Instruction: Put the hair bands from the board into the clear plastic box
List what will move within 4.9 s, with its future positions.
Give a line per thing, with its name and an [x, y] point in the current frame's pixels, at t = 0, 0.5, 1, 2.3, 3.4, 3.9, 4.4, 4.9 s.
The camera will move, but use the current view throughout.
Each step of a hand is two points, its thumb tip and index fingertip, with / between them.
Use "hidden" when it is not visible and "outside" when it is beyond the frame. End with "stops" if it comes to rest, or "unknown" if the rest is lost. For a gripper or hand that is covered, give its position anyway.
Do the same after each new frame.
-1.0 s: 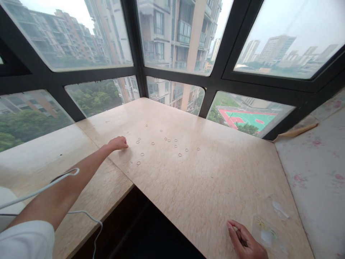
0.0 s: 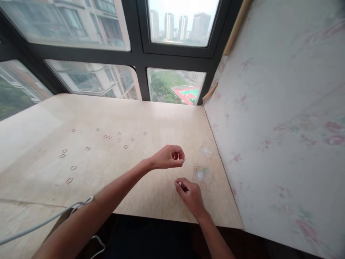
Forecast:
small thin hair band: [184, 160] [205, 169] hidden hidden hidden hidden hidden hidden
small dark hair band: [133, 139] [133, 139] [133, 139] [132, 139] [172, 149] [207, 168] hidden hidden
left hand: [181, 162]/[181, 162] [204, 168]/[205, 170] [194, 162]/[195, 164] [154, 163]/[157, 168] [156, 161]/[158, 165] [157, 161]/[159, 165] [157, 162]/[159, 166] [153, 161]/[156, 164]
right hand: [177, 183]/[175, 183] [178, 183]/[175, 182] [177, 183]/[174, 183] [131, 142]/[133, 139] [172, 150]/[172, 151] [208, 168]/[208, 171] [207, 168]/[207, 172] [188, 192]/[188, 192]

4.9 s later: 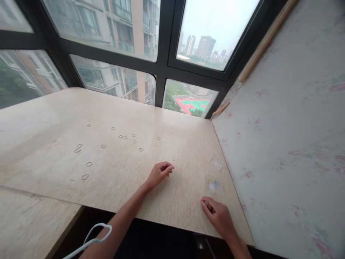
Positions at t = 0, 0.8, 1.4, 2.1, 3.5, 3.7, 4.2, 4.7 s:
small greenish hair band: [134, 135] [134, 136] [134, 137] [152, 136] [218, 179] [219, 180] [219, 179] hidden
left hand: [173, 167]/[173, 170] [136, 137]/[135, 138] [134, 138]/[132, 138] [152, 138]/[151, 138] [216, 178]/[214, 180] [216, 178]/[215, 181] [218, 178]/[216, 180] [200, 175]/[200, 176]

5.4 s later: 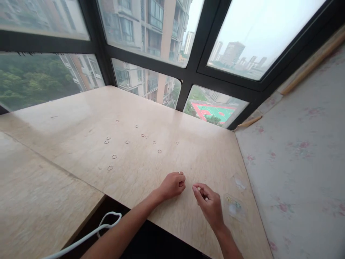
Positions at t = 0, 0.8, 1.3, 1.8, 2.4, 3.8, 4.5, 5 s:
small greenish hair band: [136, 127] [136, 127] [136, 127] [137, 128] [157, 139] hidden hidden hidden
right hand: [194, 188]/[193, 188] [137, 131]/[138, 127] [136, 132]/[137, 128] [137, 132]/[139, 130] [157, 140]/[157, 140] [243, 227]/[238, 223] unknown

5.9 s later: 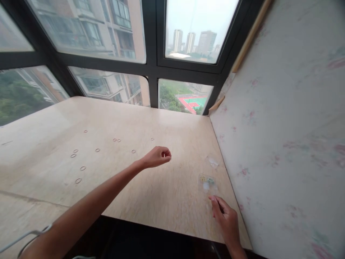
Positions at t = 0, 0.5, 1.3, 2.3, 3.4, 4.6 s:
small gray-green hair band: [170, 158] [203, 184] [204, 184] hidden hidden hidden
small gray hair band: [152, 140] [152, 140] [152, 140] [152, 140] [155, 146] [207, 189]
left hand: [169, 158]/[169, 160] [201, 185]/[202, 187] [203, 185]/[203, 185] [167, 178]/[166, 180] [167, 175]/[165, 178] [167, 172]/[164, 175]
right hand: [212, 200]/[209, 200] [213, 198]/[208, 200] [214, 198]/[209, 200] [157, 147]/[158, 145] [155, 146]/[155, 147] [207, 193]/[206, 194]

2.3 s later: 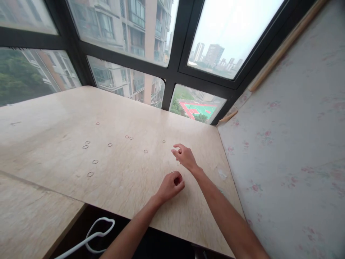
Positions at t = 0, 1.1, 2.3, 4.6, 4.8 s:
small gray hair band: [163, 142] [169, 149] [219, 199] hidden hidden
dark brown hair band: [95, 162] [95, 162] [95, 162] [120, 165] [148, 170]
left hand: [181, 183]/[179, 184] [181, 180]/[179, 182] [182, 177]/[178, 180] [119, 166]/[117, 167] [149, 171]/[146, 173]
right hand: [173, 150]/[173, 148] [168, 149]/[168, 150] [221, 203]/[219, 204] [211, 216]/[209, 212] [212, 215]/[208, 212]

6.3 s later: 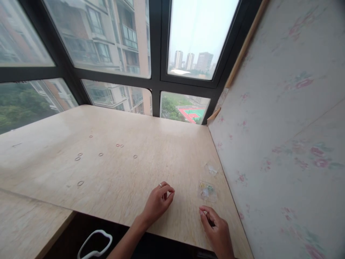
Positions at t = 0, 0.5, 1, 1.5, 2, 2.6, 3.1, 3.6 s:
dark reddish-brown hair band: [80, 183] [80, 183] [80, 183] [85, 185] [123, 170] [163, 165] [205, 192] hidden
left hand: [173, 194]/[175, 196] [142, 191]/[144, 194] [125, 195]/[131, 197] [134, 199]/[132, 205] [138, 192]/[142, 192] [139, 191]/[142, 190] [144, 194]/[146, 193] [144, 193]/[146, 193]
right hand: [201, 212]/[199, 211] [161, 206]/[164, 203] [80, 188]/[82, 181] [88, 184]/[91, 186] [124, 174]/[126, 172] [162, 165]/[162, 166] [205, 191]/[205, 193] [197, 199]/[196, 198]

